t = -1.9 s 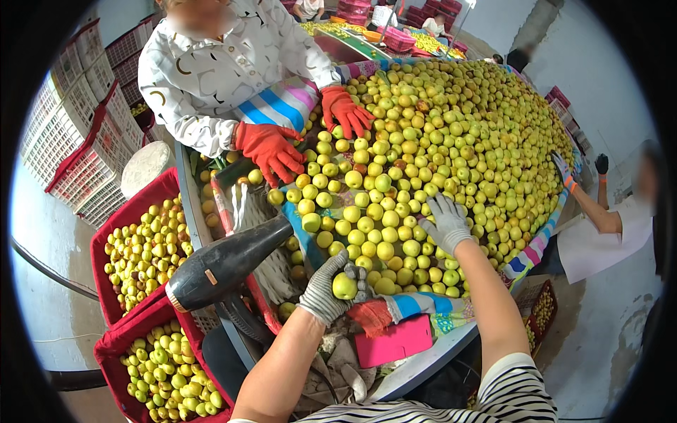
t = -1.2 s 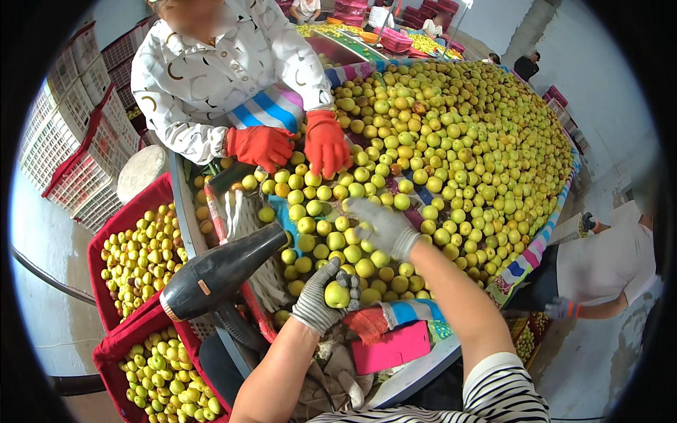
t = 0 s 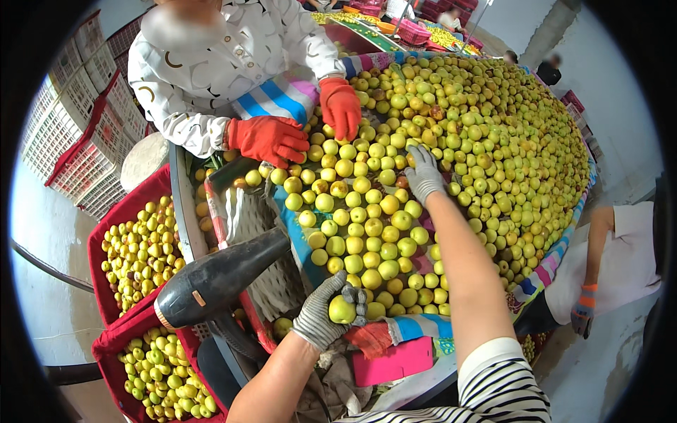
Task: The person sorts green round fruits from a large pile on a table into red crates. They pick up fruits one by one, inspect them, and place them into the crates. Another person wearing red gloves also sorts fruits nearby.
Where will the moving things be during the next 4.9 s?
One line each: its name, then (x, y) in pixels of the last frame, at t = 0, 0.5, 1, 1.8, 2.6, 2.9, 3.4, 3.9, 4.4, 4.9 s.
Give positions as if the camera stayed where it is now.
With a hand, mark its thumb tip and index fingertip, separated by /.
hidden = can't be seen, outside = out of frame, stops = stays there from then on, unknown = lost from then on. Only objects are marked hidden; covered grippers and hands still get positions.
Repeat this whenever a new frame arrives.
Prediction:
large green fruit: (342, 310) (341, 305) (342, 304) (319, 291) (325, 294) (322, 296) (325, 300) (326, 298) (329, 294) (341, 289)
left hand: (338, 272)/(342, 289) (336, 266)/(341, 286) (335, 266)/(342, 288) (302, 256)/(310, 274) (310, 259)/(318, 277) (310, 261)/(316, 280) (311, 265)/(319, 283) (313, 264)/(320, 282) (316, 260)/(323, 278) (325, 255)/(334, 271)
right hand: (407, 168)/(411, 147) (372, 231)/(368, 202) (415, 226)/(419, 198) (439, 259)/(441, 227) (351, 267)/(345, 239) (442, 184)/(447, 168) (404, 183)/(405, 174) (401, 183)/(404, 169) (362, 239)/(369, 226) (319, 161)/(302, 169)

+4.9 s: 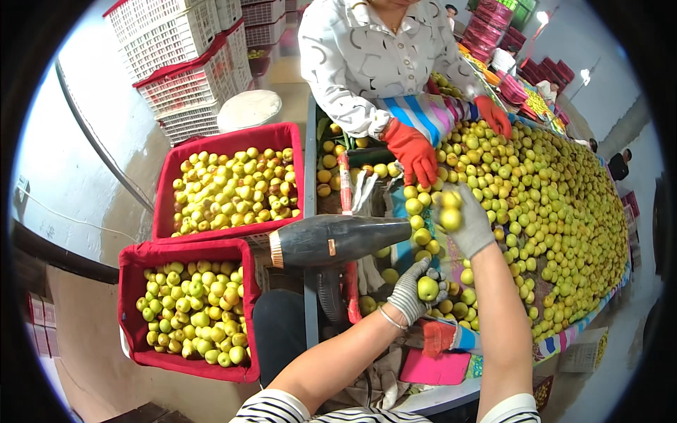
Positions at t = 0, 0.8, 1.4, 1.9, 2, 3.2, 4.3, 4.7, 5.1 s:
large green fruit: (427, 289) (418, 293) (415, 287) (415, 286) (414, 284) (191, 317) hidden hidden hidden
left hand: (425, 256)/(430, 271) (414, 260)/(419, 279) (415, 255)/(416, 271) (417, 255)/(418, 269) (416, 253)/(417, 267) (171, 308)/(189, 302) (420, 293)/(420, 259) (420, 294)/(416, 267) (421, 295)/(419, 267)
right hand: (456, 181)/(441, 182) (538, 267)/(546, 259) (435, 256)/(443, 232) (504, 319)/(522, 301) (492, 324)/(512, 306) (479, 266)/(494, 245) stops

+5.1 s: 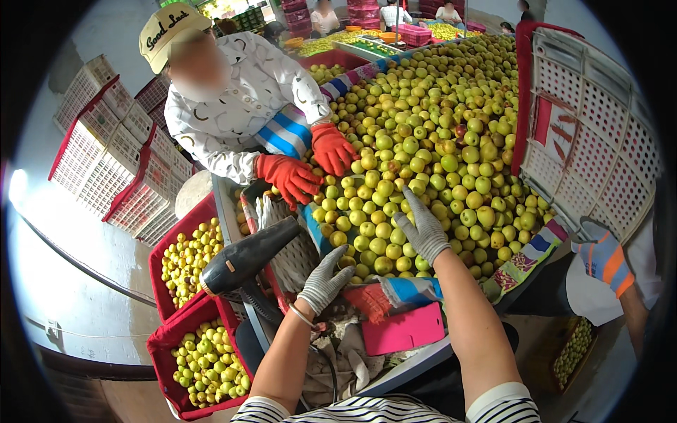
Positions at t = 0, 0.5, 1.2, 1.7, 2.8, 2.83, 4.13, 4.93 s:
left hand: (352, 271)/(344, 248) (351, 270)/(342, 248) (350, 269)/(339, 245) (349, 270)/(339, 246) (349, 268)/(337, 245) (349, 268)/(337, 245) (397, 235)/(396, 206) (342, 251)/(329, 231)
right hand: (395, 216)/(406, 187) (394, 216)/(404, 185) (387, 223)/(393, 192) (385, 222)/(393, 192) (393, 236)/(389, 202) (392, 236)/(388, 203) (396, 221)/(392, 188) (399, 216)/(399, 186)

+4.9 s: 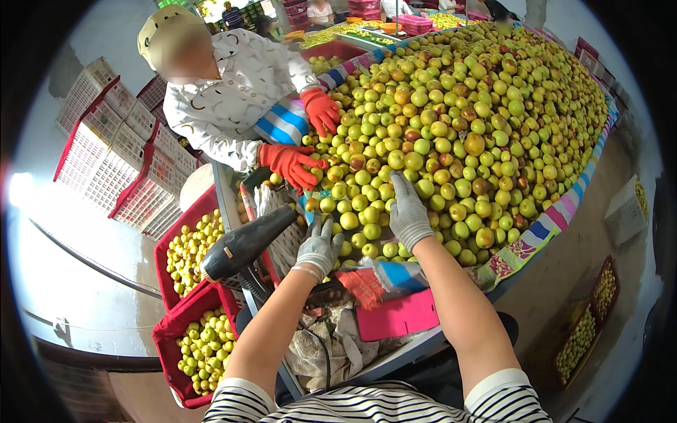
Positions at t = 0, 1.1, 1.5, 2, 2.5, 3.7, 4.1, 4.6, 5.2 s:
left hand: (339, 238)/(327, 218) (400, 203)/(400, 175) (368, 215)/(364, 193) (349, 220)/(353, 203) (238, 277)/(233, 273) (388, 256)/(394, 220) (368, 214)/(373, 188) (331, 248)/(334, 231) (366, 184)/(366, 168)
right hand: (394, 203)/(394, 173) (402, 198)/(406, 167) (399, 200)/(403, 169) (393, 202)/(397, 172) (391, 205)/(396, 177) (413, 183)/(421, 163) (410, 183)/(419, 162) (405, 189)/(412, 168) (398, 193)/(408, 171)

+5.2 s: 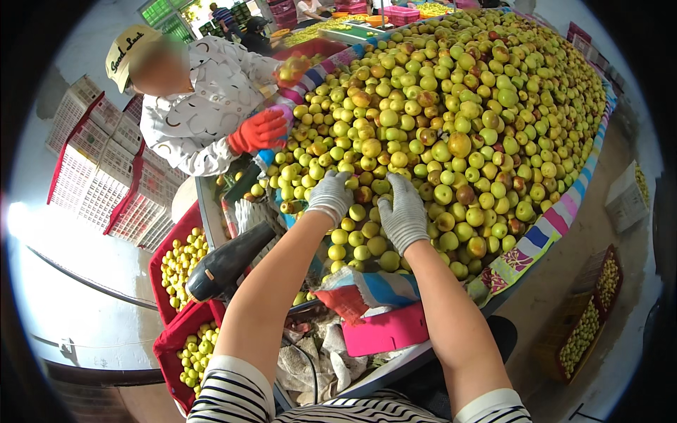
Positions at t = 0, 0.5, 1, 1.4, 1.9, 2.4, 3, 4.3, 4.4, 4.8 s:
yellow-green round fruit: hidden hidden hidden (367, 149) (347, 191) (189, 267) hidden hidden hidden hidden
left hand: (348, 191)/(348, 174) (349, 230)/(351, 209) (184, 230)/(194, 220) (369, 157)/(364, 137) (351, 197)/(344, 181) (169, 243)/(180, 235) (311, 227)/(344, 224) (408, 231)/(406, 200) (403, 215)/(401, 185) (339, 210)/(322, 190)
right hand: (381, 200)/(391, 175) (379, 202)/(388, 176) (380, 208)/(385, 182) (375, 214)/(380, 188) (371, 215)/(375, 192) (376, 210)/(380, 189) (381, 208)/(386, 184) (392, 194)/(398, 170) (392, 197)/(398, 172) (387, 204)/(397, 178)

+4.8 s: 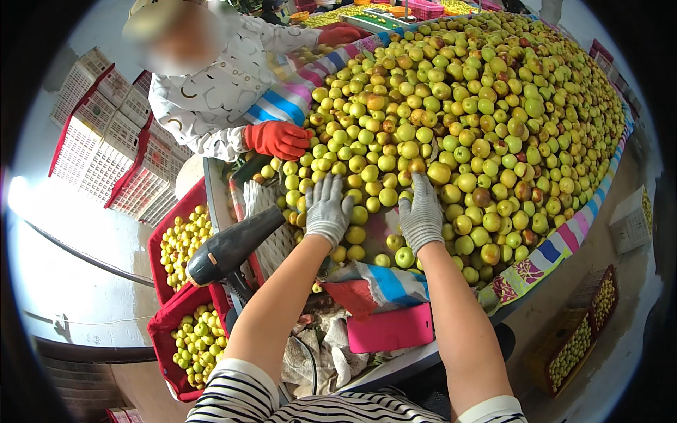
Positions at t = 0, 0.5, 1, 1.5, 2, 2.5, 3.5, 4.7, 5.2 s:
left hand: (353, 199)/(337, 177) (350, 213)/(346, 192) (414, 212)/(410, 190) (354, 212)/(345, 210) (389, 179)/(386, 176) (395, 173)/(380, 149) (391, 156)/(398, 144) (368, 133)/(372, 115) (355, 183)/(349, 179)
right hand: (404, 199)/(416, 173) (384, 212)/(389, 194) (363, 239)/(360, 234) (374, 224)/(374, 201) (381, 212)/(394, 187) (369, 215)/(385, 201) (362, 209)/(381, 194) (371, 209)/(388, 188) (371, 210)/(386, 185)

